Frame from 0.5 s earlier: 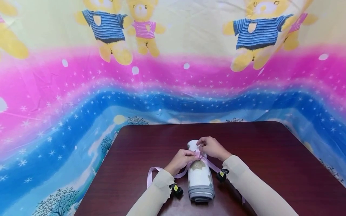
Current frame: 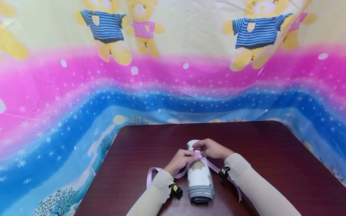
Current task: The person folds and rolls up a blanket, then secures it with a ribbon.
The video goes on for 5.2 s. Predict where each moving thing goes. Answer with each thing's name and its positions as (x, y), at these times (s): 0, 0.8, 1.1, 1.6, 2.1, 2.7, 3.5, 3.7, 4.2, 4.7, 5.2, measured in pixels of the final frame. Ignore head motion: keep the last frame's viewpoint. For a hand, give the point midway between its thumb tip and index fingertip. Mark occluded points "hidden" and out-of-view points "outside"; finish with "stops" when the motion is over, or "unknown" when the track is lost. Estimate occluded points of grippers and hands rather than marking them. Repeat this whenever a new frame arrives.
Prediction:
left hand: (200, 159) (200, 158) (198, 156) (196, 152) (195, 152) (193, 152) (191, 154) (191, 156) (188, 159) (188, 154) (188, 150)
right hand: (199, 151) (202, 150) (202, 148) (204, 144) (208, 145) (212, 148) (218, 153) (219, 154) (222, 160) (220, 153) (211, 149)

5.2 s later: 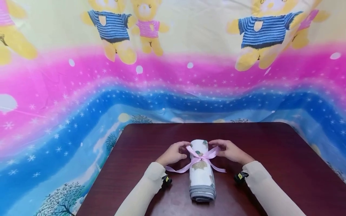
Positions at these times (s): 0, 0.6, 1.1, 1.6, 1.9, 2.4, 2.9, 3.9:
left hand: (191, 150) (196, 147) (196, 151) (189, 156) (188, 166) (196, 183) (198, 183) unknown
right hand: (214, 149) (210, 150) (208, 148) (219, 149) (219, 162) (218, 172) (216, 186) unknown

